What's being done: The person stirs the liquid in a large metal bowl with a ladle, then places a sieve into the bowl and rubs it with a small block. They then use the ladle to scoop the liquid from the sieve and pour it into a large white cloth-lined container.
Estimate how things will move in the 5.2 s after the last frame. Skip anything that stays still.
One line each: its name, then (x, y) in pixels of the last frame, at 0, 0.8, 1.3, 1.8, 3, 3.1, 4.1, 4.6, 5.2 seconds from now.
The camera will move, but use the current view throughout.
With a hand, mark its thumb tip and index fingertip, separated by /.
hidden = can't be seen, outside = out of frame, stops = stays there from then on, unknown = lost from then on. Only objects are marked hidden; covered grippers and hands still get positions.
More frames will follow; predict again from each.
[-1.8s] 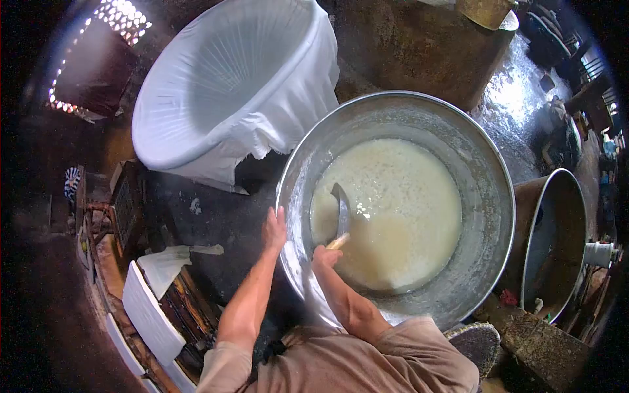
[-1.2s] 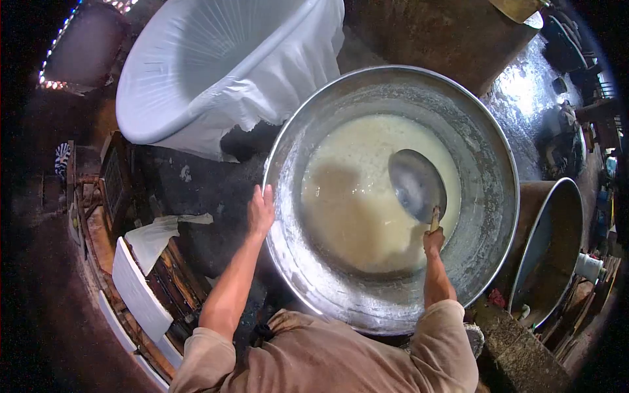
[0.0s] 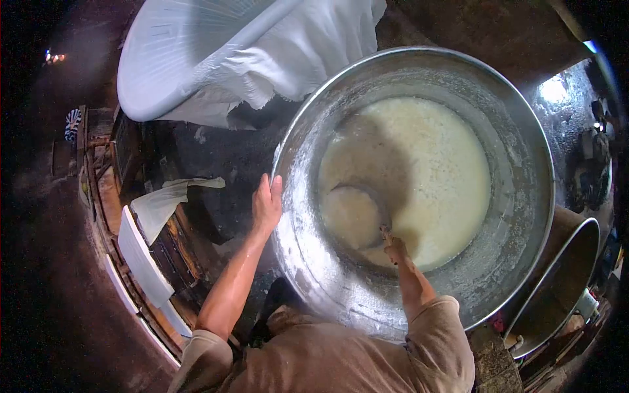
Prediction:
metal ladle with wooden handle: (358, 216) (358, 236) (447, 206) (413, 209) (372, 257) (373, 257) (466, 196) (419, 217) (409, 250)
right hand: (385, 245)/(387, 240) (363, 273)/(372, 273) (454, 253)/(461, 249) (446, 234)/(447, 230) (400, 279)/(406, 273) (399, 283)/(404, 278) (484, 206)/(483, 197) (455, 209)/(450, 204) (438, 241)/(439, 238)

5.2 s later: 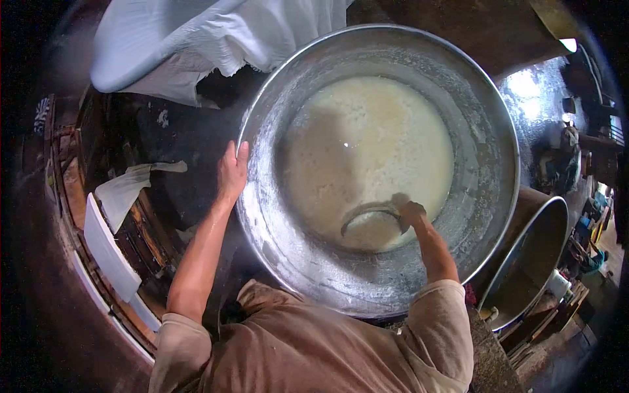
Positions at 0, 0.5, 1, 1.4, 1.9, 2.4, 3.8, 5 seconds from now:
metal ladle with wooden handle: (374, 222) (376, 243) (420, 196) (341, 174) (362, 176) (389, 200) (395, 214) (400, 201)
right hand: (404, 213)/(405, 210) (409, 253)/(409, 246) (405, 241)/(411, 237) (316, 200)/(314, 205) (329, 188)/(327, 192) (355, 202)/(354, 204) (380, 245)/(367, 243) (372, 210)/(371, 212)

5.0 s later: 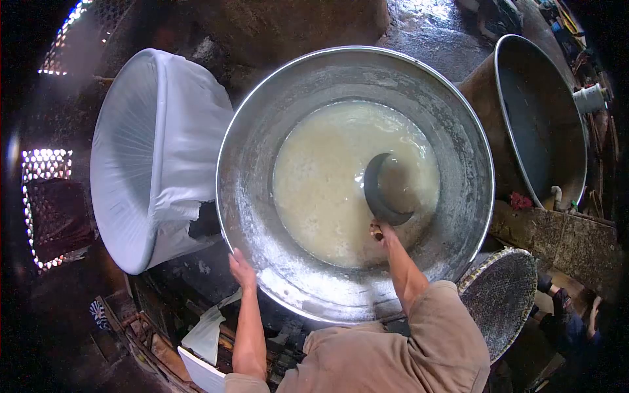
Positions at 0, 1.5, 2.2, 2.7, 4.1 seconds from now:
metal ladle with wooden handle: (387, 192) (337, 208) (360, 200) (388, 177) (409, 190)
right hand: (373, 218)/(374, 220) (356, 234)/(356, 241) (363, 232)/(365, 236) (380, 203)/(385, 206) (410, 185)/(407, 185)

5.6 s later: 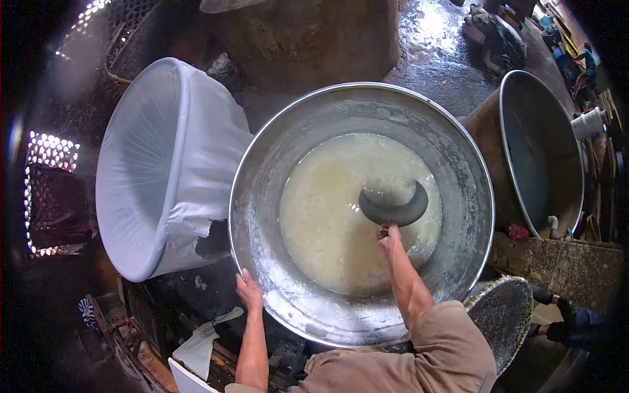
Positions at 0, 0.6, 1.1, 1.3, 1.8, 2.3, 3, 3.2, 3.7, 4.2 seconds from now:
metal ladle with wooden handle: (392, 205) (384, 176) (385, 165) (392, 166) (412, 223) (387, 232) (371, 192) (366, 183) (347, 169) (338, 168)
right hand: (386, 220)/(388, 222) (385, 197)/(389, 200) (379, 160)/(375, 160) (388, 158)/(387, 158) (400, 242)/(405, 239) (381, 254)/(385, 255) (372, 217)/(374, 217) (369, 208)/(371, 209) (358, 194)/(358, 193) (340, 174)/(340, 173)

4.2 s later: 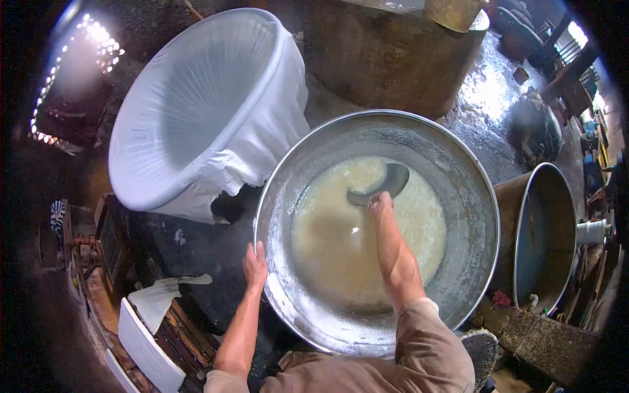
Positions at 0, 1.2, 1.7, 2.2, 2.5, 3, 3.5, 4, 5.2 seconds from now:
metal ladle with wooden handle: (379, 185) (391, 239) (375, 213) (349, 197) (339, 190) (376, 228) (391, 256) (231, 305) (262, 306)
round woven sieve: (478, 354) (478, 354) (478, 354) (478, 354) (478, 354) (478, 354) (478, 354) (478, 354) outside
left hand: (260, 241)/(258, 246) (259, 241)/(256, 243) (259, 241)/(255, 245) (259, 242)/(254, 245) (258, 241)/(256, 247) (256, 246)/(255, 247) (256, 272)/(260, 270) (223, 330)/(225, 328) (229, 294)/(234, 291)
right hand: (378, 190)/(379, 190) (388, 265)/(389, 266) (377, 242)/(378, 243) (357, 224)/(358, 223) (344, 210)/(345, 209) (374, 248)/(377, 249) (383, 305)/(394, 297) (274, 326)/(256, 313) outside

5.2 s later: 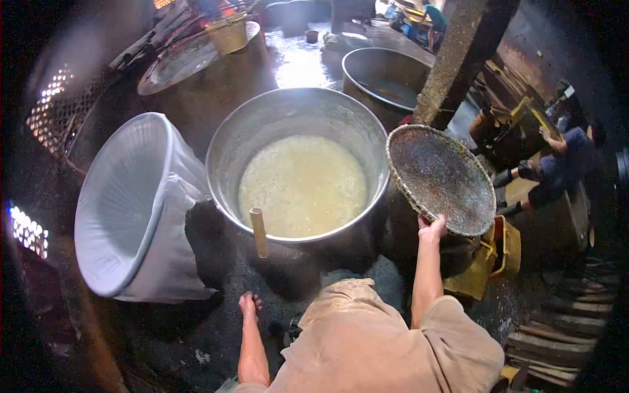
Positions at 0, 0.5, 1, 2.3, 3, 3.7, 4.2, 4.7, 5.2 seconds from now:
round woven sieve: (440, 180) (369, 165) (305, 169) (300, 190) (274, 173) (274, 173) (274, 173) hidden hidden
left hand: (250, 293)/(252, 291) (256, 298)/(259, 298) (254, 292)/(255, 291) (267, 285)/(268, 283) (249, 320)/(252, 319) (206, 367)/(207, 364) (151, 371)/(150, 366) (123, 356)/(121, 351) (96, 319)/(98, 319)
right hand: (443, 211)/(437, 213) (398, 218)/(401, 213) (337, 177)/(338, 174) (340, 198)/(341, 199) (266, 93)/(266, 88) (151, 332)/(147, 334) (88, 321)/(85, 320) (85, 305)/(85, 305) (101, 287)/(103, 285)

